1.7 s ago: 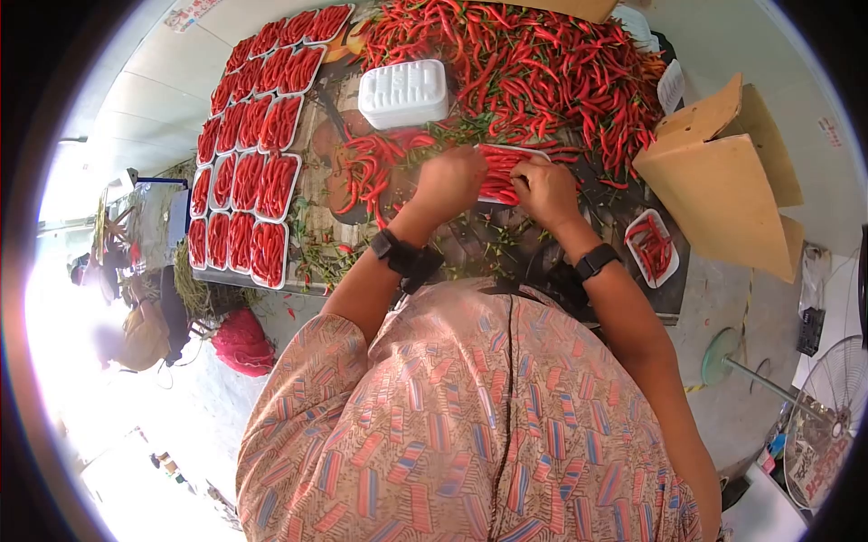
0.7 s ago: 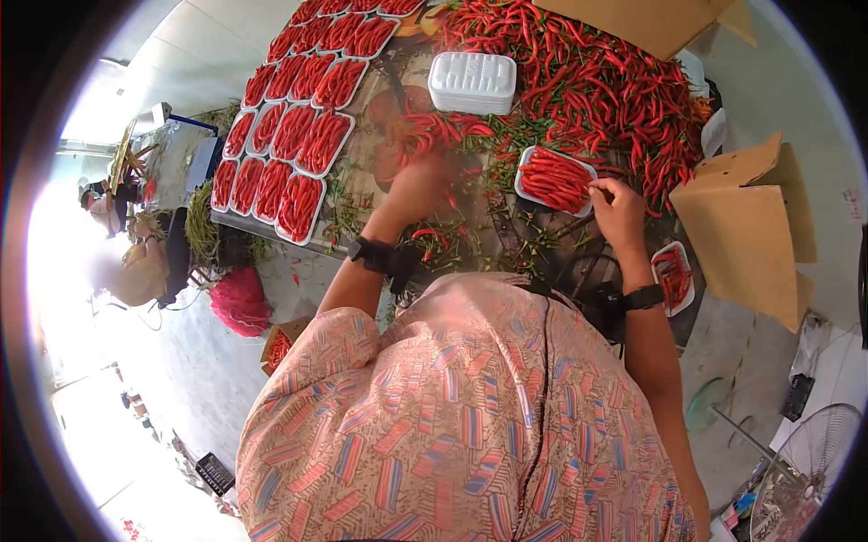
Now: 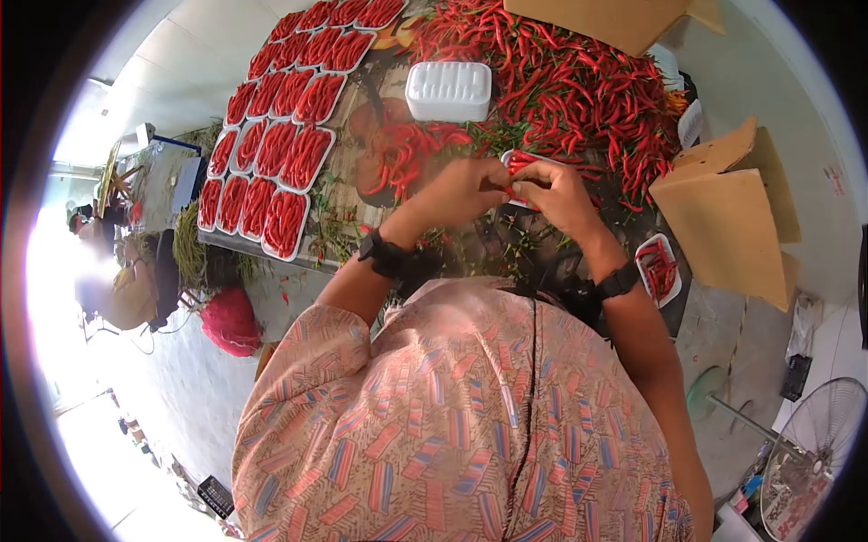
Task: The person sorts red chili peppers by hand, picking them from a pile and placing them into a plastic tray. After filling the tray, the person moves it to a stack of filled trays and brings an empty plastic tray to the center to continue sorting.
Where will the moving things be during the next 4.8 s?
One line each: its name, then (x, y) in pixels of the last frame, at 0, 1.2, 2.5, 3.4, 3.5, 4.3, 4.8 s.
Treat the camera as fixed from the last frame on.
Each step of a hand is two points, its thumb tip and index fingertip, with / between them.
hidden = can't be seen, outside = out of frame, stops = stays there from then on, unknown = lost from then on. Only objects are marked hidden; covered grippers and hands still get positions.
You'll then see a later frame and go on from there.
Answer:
red chili pepper: (511, 192) (504, 188) hidden outside hidden hidden hidden
red chili pepper: hidden hidden (507, 192) outside hidden hidden hidden
red chili pepper: hidden hidden hidden hidden hidden (469, 164) (507, 172)
left hand: (502, 197)/(505, 187) (408, 246)/(399, 238) (511, 190)/(508, 189) (435, 166)/(437, 173) (407, 167)/(409, 175) (461, 178)/(458, 176) (506, 178)/(503, 179)
right hand: (516, 185)/(514, 177) (492, 179)/(483, 185) (508, 203)/(507, 196) outside (617, 49)/(600, 50) (507, 183)/(498, 180) (516, 184)/(514, 174)

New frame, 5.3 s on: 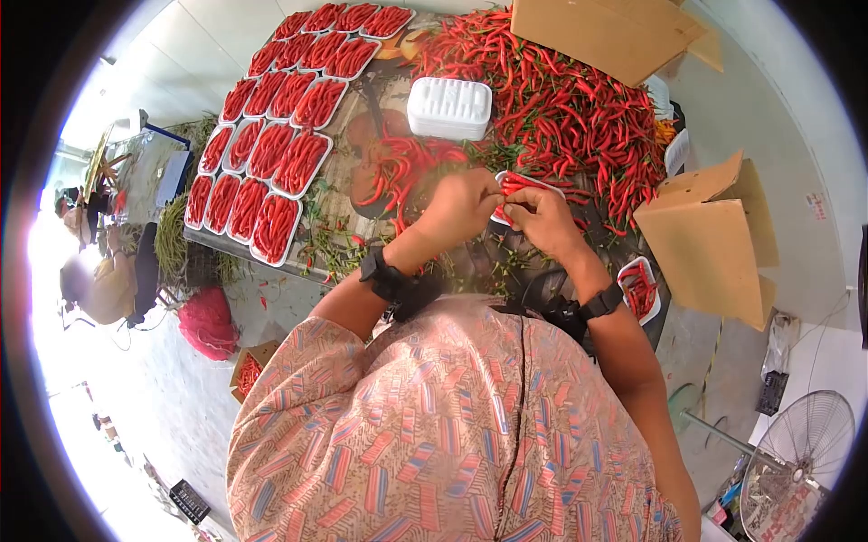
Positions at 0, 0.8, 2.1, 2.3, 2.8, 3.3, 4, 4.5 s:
red chili pepper: (502, 199) (536, 203) hidden hidden hidden hidden hidden hidden
red chili pepper: hidden hidden hidden hidden hidden hidden (472, 184) (504, 204)
left hand: (498, 200)/(495, 194) (520, 205)/(523, 200) (519, 205)/(520, 203) (520, 207)/(520, 205) (522, 207)/(521, 205) (423, 186)/(421, 176) (485, 185)/(485, 178) (505, 197)/(504, 189)
right hand: (505, 208)/(503, 206) (547, 211)/(545, 202) (543, 215)/(545, 211) (543, 214)/(544, 210) (540, 208)/(543, 213) (565, 211)/(566, 206) (523, 213)/(521, 207) (508, 213)/(504, 208)

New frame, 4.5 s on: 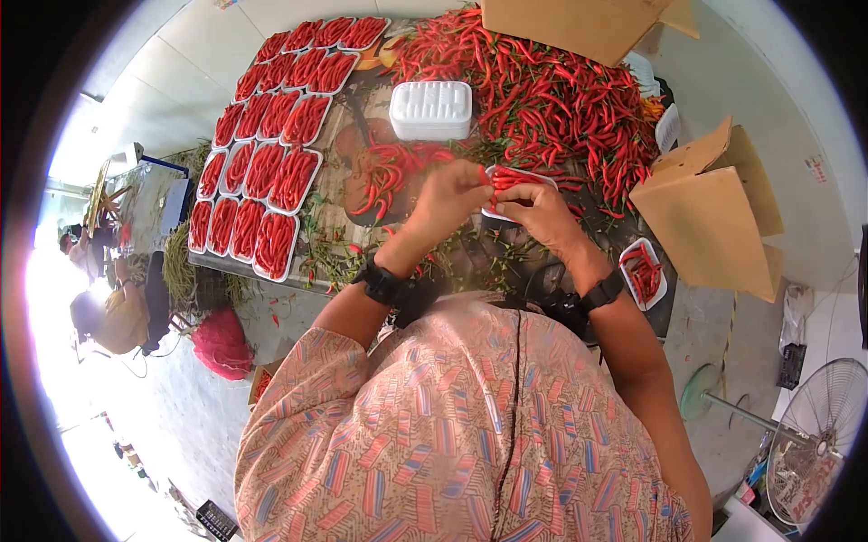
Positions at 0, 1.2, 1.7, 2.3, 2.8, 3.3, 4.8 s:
red chili pepper: (491, 198) (521, 209) hidden hidden hidden hidden hidden
left hand: (491, 190)/(489, 182) (498, 204)/(498, 203) (506, 205)/(504, 204) (507, 205)/(507, 203) (508, 202)/(504, 204) (508, 203)/(511, 194) (505, 224)/(540, 174)
right hand: (496, 207)/(492, 202) (539, 216)/(540, 208) (541, 213)/(541, 205) (530, 207)/(532, 197) (528, 206)/(528, 198) (528, 207)/(530, 199) (550, 222)/(557, 209)

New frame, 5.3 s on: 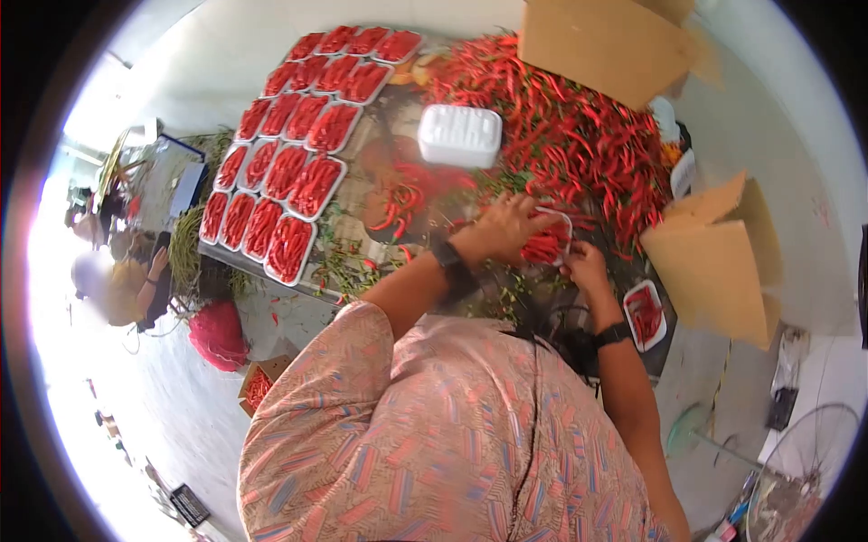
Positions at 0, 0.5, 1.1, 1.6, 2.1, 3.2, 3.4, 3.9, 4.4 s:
white plastic tray of red chilies: (541, 237) (485, 216) (275, 106) (277, 53) (298, 57) (295, 54) (288, 58) stops
left hand: (524, 261)/(561, 216) (482, 252)/(489, 185) (283, 127)/(254, 74) (277, 57)/(252, 39) (299, 57)/(276, 43) (303, 47)/(293, 33) (334, 74)/(331, 56) (439, 230)/(442, 217) (459, 252)/(452, 249)
right hand: (564, 254)/(565, 245) (526, 226)/(525, 218) (489, 222)/(493, 218) (491, 221)/(498, 222) (498, 224)/(506, 229) (484, 217)/(499, 219) (480, 220)/(494, 219) (514, 244)/(518, 237) (513, 249)/(514, 241)

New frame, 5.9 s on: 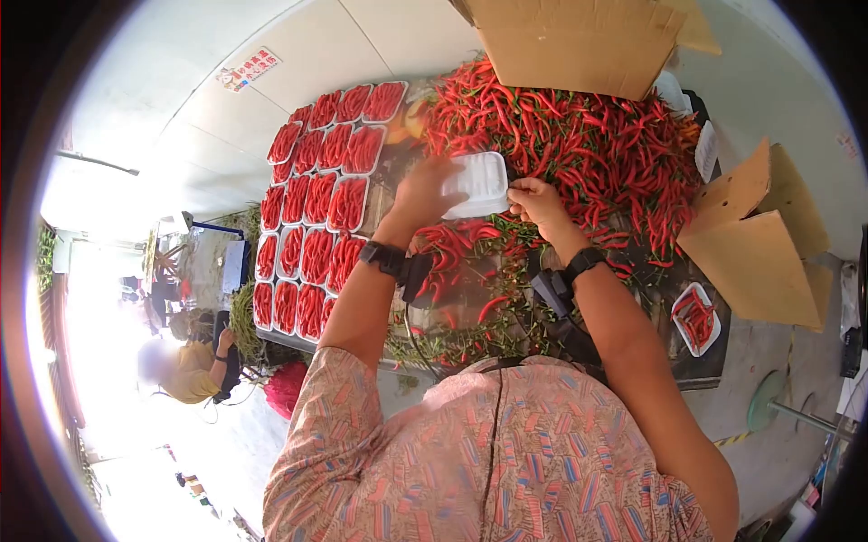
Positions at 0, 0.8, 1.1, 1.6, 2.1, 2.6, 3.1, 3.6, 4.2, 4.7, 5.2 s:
empty white plastic tray: (471, 180) (471, 180) (471, 180) (474, 174) (481, 181) (482, 187) (486, 188) (483, 186) (477, 178) (466, 185) (500, 235)
left hand: (461, 195)/(460, 167) (487, 202)/(476, 154) (493, 200)/(478, 154) (507, 197)/(488, 165) (502, 194)/(499, 163) (500, 187)/(506, 159) (504, 190)/(515, 177) (494, 196)/(496, 168) (492, 204)/(515, 188) (453, 155)/(466, 140) (473, 244)/(459, 216)
right hand: (507, 191)/(508, 188) (506, 192)/(506, 191) (505, 189)/(506, 191) (507, 190)/(507, 193) (507, 193)/(509, 196) (501, 193)/(504, 197) (505, 192)/(508, 197) (503, 194)/(506, 197) (503, 193)/(505, 197) (502, 197)/(504, 200) (526, 238)/(525, 237)

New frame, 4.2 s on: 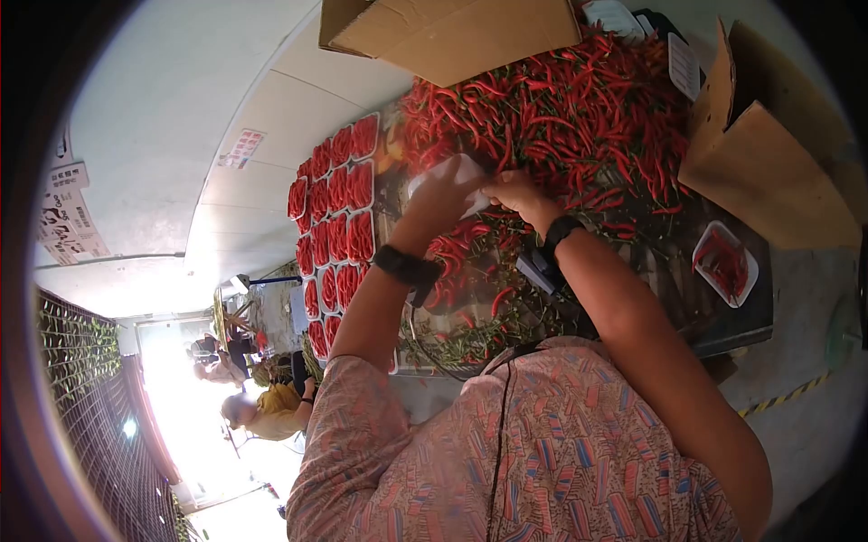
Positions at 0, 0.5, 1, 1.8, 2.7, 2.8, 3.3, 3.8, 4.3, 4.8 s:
empty white plastic tray: (454, 182) (448, 191) (475, 236) (546, 259) (532, 237) stops
left hand: (469, 204)/(484, 181) (408, 175)/(414, 158) (451, 249)/(432, 227) (541, 293)/(545, 271) (531, 266)/(533, 253) (519, 264)/(519, 252) (509, 250)/(505, 246) (499, 223)/(497, 213) (487, 249)/(484, 242) (478, 267)/(474, 259)
right hand: (481, 188)/(484, 192) (482, 192)/(487, 194) (498, 229)/(503, 227) (569, 247)/(571, 234) (553, 238)/(538, 220) (549, 246)/(537, 223) (543, 248)/(537, 220) (547, 257)/(537, 227) (541, 247)/(536, 222) (539, 234)/(531, 220)

